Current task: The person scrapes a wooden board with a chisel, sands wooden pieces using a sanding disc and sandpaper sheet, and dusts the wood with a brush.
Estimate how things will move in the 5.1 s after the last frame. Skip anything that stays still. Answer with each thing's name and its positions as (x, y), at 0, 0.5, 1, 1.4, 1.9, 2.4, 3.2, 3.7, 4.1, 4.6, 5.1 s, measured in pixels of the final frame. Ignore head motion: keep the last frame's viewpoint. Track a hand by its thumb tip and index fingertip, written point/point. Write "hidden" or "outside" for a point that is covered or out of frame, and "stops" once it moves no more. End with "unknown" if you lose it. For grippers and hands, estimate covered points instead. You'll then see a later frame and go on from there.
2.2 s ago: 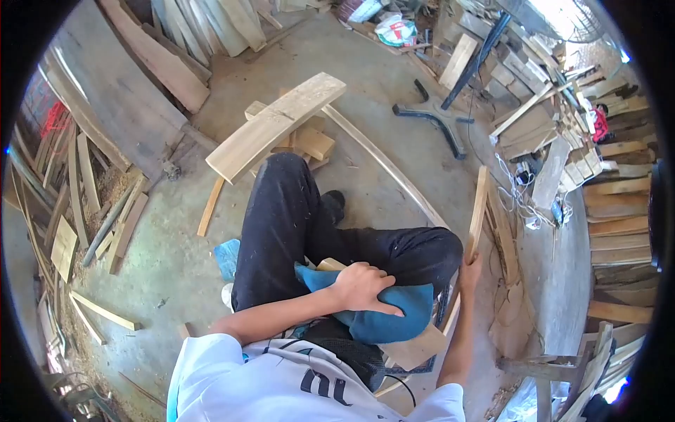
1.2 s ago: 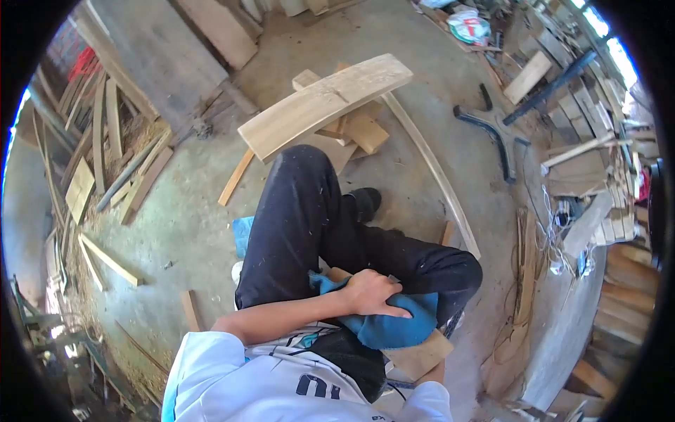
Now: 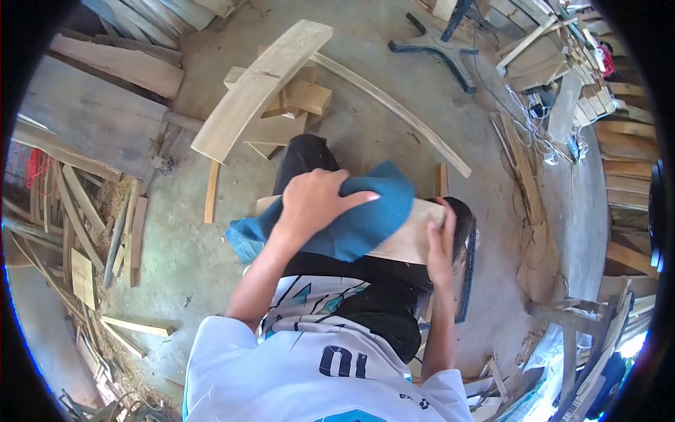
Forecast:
tapered wooden board: (359, 225) (301, 229) (301, 227) (299, 224) (297, 220) (303, 227) (305, 225) (300, 218) (300, 216) (290, 184) (279, 190)
dark blue cloth: (332, 216) (278, 225) (264, 217) (255, 218) (252, 212) (299, 215) (317, 213) (259, 207) (303, 198) (296, 166) (322, 178)
left hand: (375, 199)/(340, 189) (275, 224)/(267, 198) (353, 234)/(348, 190) (288, 214)/(271, 191) (287, 220)/(264, 189) (355, 228)/(357, 205) (371, 241)/(386, 219) (276, 214)/(282, 192) (355, 212)/(366, 185) (314, 163)/(304, 169) (357, 206)/(364, 179)
right hand: (432, 221)/(439, 199) (361, 208)/(357, 197) (376, 200)/(359, 196) (366, 201)/(358, 193) (359, 202)/(354, 188) (380, 200)/(357, 194) (396, 192)/(349, 185) (358, 197)/(353, 185) (359, 167)/(355, 159) (344, 194)/(357, 168) (337, 211)/(343, 192)

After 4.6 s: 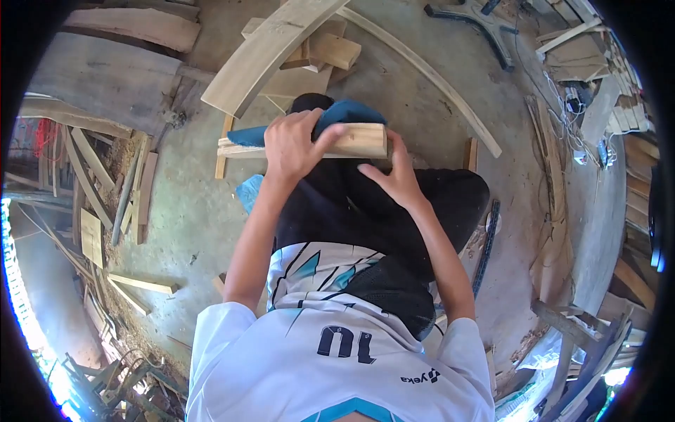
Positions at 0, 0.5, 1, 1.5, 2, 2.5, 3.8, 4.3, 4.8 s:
tapered wooden board: (306, 141) (295, 147) (306, 148) (311, 156) (321, 168) (312, 162) (313, 167) (321, 148) (329, 151)
dark blue cloth: (314, 121) (341, 136) (298, 120) (351, 145) (285, 151) (332, 148) (287, 140) (313, 171) (215, 191)
left hand: (335, 120)/(323, 125) (380, 173)/(391, 144) (311, 149)/(301, 133) (316, 147)/(328, 123) (281, 156)/(278, 141) (366, 186)/(354, 140) (263, 134)/(248, 129) (314, 194)/(293, 174) (235, 214)/(224, 212)
right hand: (367, 157)/(383, 131) (357, 176)/(365, 155) (352, 169)/(368, 154) (379, 170)/(378, 158) (393, 167)/(371, 167) (385, 178)/(365, 178) (376, 180)/(359, 182) (384, 180)/(374, 170) (393, 170)/(381, 167)

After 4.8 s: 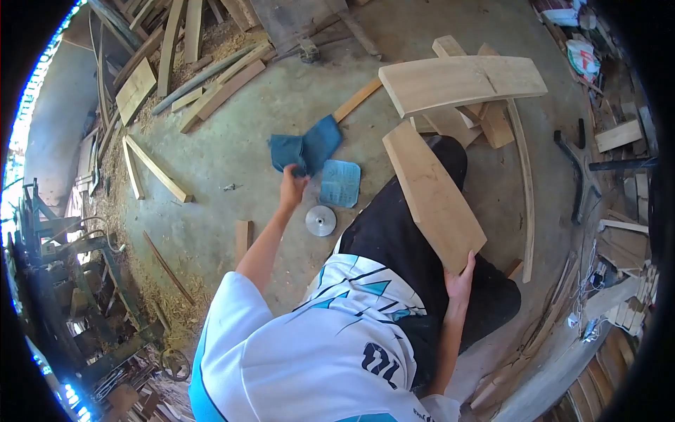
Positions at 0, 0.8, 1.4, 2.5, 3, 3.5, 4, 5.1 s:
tapered wooden board: (435, 198) (436, 207) (444, 209) (439, 209) stops
round gray sanding disc: (321, 220) (355, 173) (475, 219) (461, 194) (484, 264) (449, 185) (456, 191) (455, 226)
left hand: (307, 180)/(297, 170) (366, 185)/(351, 156) (472, 238)/(484, 204) (457, 207)/(466, 175) (478, 283)/(498, 256) (448, 198)/(456, 168) (455, 203)/(462, 171) (449, 246)/(464, 215)
right hand: (472, 252)/(461, 240) (477, 260)/(471, 236) (490, 257)/(479, 234) (498, 256)/(476, 230) (498, 260)/(475, 234) (495, 256)/(474, 231) (457, 260)/(472, 233) (455, 262)/(471, 233)

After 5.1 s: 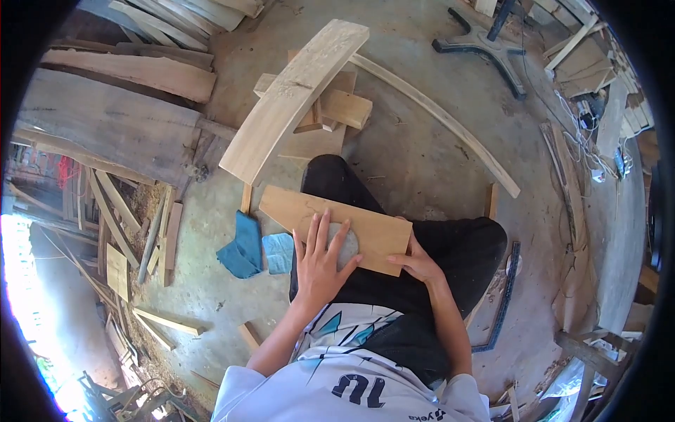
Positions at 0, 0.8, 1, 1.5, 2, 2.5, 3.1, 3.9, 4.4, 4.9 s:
round gray sanding disc: (336, 244) (337, 236) (339, 231) (291, 216) (343, 232) (316, 219) (316, 219) (319, 225) (391, 247) (334, 214)
left hand: (358, 257)/(347, 223) (354, 252)/(342, 219) (355, 246)/(344, 213) (307, 224)/(288, 198) (355, 247)/(346, 214) (334, 228)/(316, 201) (331, 232)/(317, 201) (336, 239)/(323, 210) (395, 261)/(394, 230) (348, 226)/(339, 198)
right hand: (386, 261)/(392, 219) (384, 262)/(391, 219) (385, 259)/(392, 219) (387, 258)/(393, 217) (388, 257)/(392, 219) (406, 239)/(395, 218) (419, 224)/(393, 218) (420, 224)/(392, 219) (421, 226)/(385, 223) (407, 240)/(390, 236)

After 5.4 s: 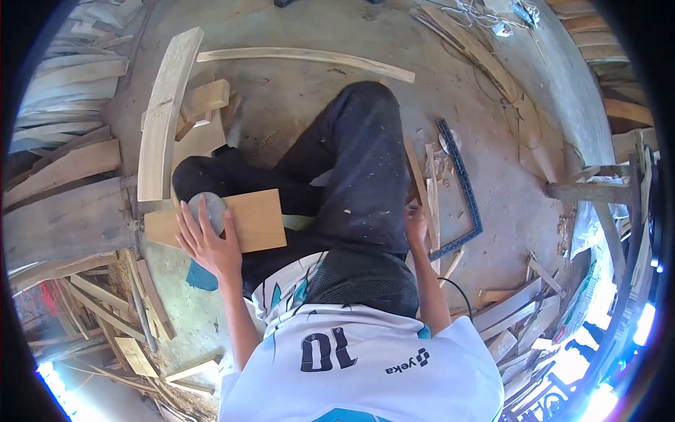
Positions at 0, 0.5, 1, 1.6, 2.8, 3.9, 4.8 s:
tapered wooden board: (219, 223) (216, 232) (232, 211) stops
round gray sanding disc: (207, 214) (202, 225) (216, 204) (206, 219) (201, 200) (204, 215) (199, 222)
orange-handled paintbrush: hidden hidden (452, 181) (278, 168) (294, 172) (222, 147) (243, 141)
left hand: (225, 212)/(201, 198) (221, 222)/(193, 210) (237, 209)/(207, 185) (222, 216)/(197, 203) (218, 196)/(191, 183) (222, 211)/(194, 195) (216, 226)/(195, 202)
right hand: (408, 205)/(412, 206) (399, 201)/(410, 203) (438, 176)/(445, 177) (255, 159)/(266, 174) (270, 177)/(277, 182) (217, 158)/(220, 152) (240, 117)/(240, 140)

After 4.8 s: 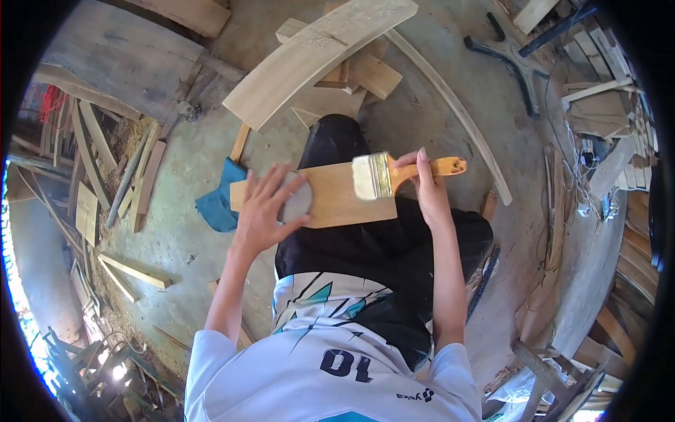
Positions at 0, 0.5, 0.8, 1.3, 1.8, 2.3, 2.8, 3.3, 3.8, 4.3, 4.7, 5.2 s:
round gray sanding disc: (292, 198) (317, 216) (256, 192) (347, 241) (352, 257) (353, 253) (351, 263) (320, 264) (323, 271) (321, 268) (403, 258) (437, 222)
orange-handled paintbrush: (401, 172) (396, 187) (395, 186) (394, 181) (337, 164) (292, 202) (241, 201) (403, 219) (270, 230) (328, 201) (365, 215) (409, 230)
left hand: (307, 217)/(302, 175) (335, 233)/(330, 193) (278, 195)/(254, 168) (358, 262)/(363, 236) (357, 281)/(361, 266) (360, 278)/(365, 260) (362, 280)/(370, 257) (333, 289)/(329, 263) (292, 242)/(289, 240) (343, 211)/(323, 218) (368, 226)/(356, 223) (407, 246)/(414, 239)
right hand: (419, 152)/(396, 166) (420, 167)/(397, 178) (413, 167)/(393, 179) (404, 163)/(393, 166) (323, 158)/(324, 163) (274, 209)/(279, 208) (219, 201)/(230, 211) (428, 189)/(410, 220) (320, 271)/(322, 230) (324, 290)/(313, 242) (396, 292)/(397, 221) (459, 220)/(438, 200)

